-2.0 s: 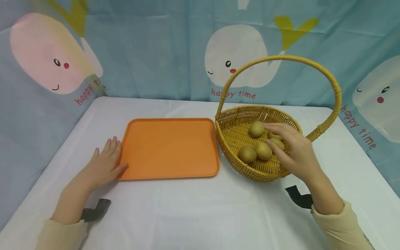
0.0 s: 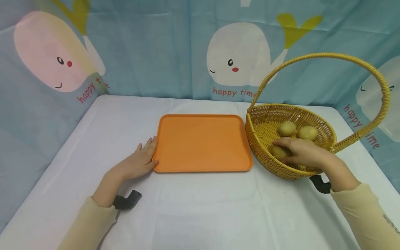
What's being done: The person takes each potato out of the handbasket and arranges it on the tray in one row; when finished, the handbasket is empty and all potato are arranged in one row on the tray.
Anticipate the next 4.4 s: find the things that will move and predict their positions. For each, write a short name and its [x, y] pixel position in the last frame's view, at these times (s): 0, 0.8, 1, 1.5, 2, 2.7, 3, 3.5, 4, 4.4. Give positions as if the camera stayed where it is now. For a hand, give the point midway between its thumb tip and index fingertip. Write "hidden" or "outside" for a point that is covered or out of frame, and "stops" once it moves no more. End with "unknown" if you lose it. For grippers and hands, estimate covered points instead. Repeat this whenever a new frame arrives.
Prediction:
yellow potato: [279, 151] [266, 131] [253, 128] [204, 123] [178, 123] [169, 123] [174, 125] [176, 125] [175, 124] [170, 126]
right hand: [274, 153] [263, 133] [252, 130] [201, 124] [172, 122] [162, 122] [170, 123] [175, 123] [174, 124] [169, 124]

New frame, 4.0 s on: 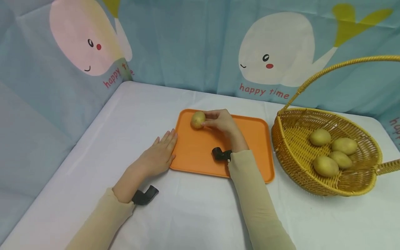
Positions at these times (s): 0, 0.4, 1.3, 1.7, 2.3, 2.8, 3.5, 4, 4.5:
yellow potato: [198, 119] [192, 120] stops
right hand: [196, 118] [191, 118] [197, 110] [217, 109] [281, 138] [315, 154] [319, 157] [314, 162] [312, 167]

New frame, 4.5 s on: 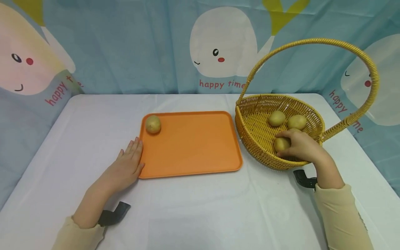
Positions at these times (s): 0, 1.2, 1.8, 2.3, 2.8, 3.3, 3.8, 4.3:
yellow potato: [282, 145] [261, 132] [213, 141] [188, 132] [178, 124] [169, 123] stops
right hand: [273, 147] [254, 132] [205, 143] [180, 133] [168, 124] [163, 121] [166, 122] [166, 123]

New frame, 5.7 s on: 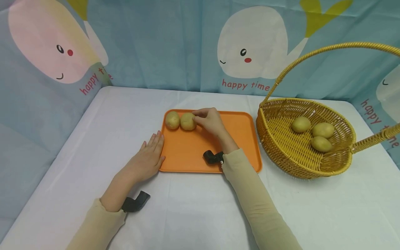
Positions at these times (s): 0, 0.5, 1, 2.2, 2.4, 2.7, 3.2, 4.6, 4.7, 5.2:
yellow potato: [321, 144] [321, 144] [321, 144] [321, 144] [321, 144] [321, 144] [320, 145] [304, 149] [303, 150] [291, 148]
right hand: [188, 116] [188, 113] [197, 108] [308, 130] [312, 133] [310, 133] [308, 136] [295, 147] [294, 147] [282, 146]

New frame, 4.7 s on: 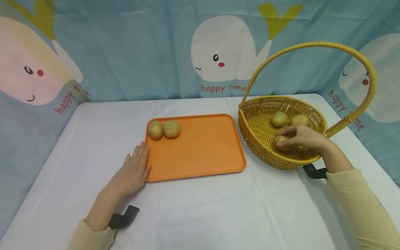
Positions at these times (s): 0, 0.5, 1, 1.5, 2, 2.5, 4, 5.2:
yellow potato: [283, 142] [272, 143] [264, 142] [258, 133] [240, 126] [204, 125] [190, 126] [184, 127]
right hand: [275, 141] [264, 141] [256, 141] [251, 130] [232, 124] [196, 122] [191, 123] [186, 124]

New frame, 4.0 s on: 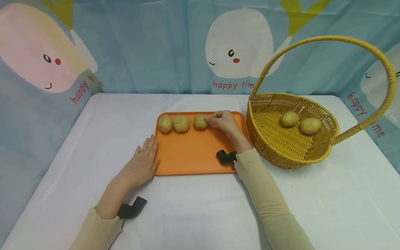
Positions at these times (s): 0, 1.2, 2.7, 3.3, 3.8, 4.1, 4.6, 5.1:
right hand: [202, 119] [196, 119] [246, 91] [283, 97] [289, 104] [287, 112] [281, 117] [280, 120]

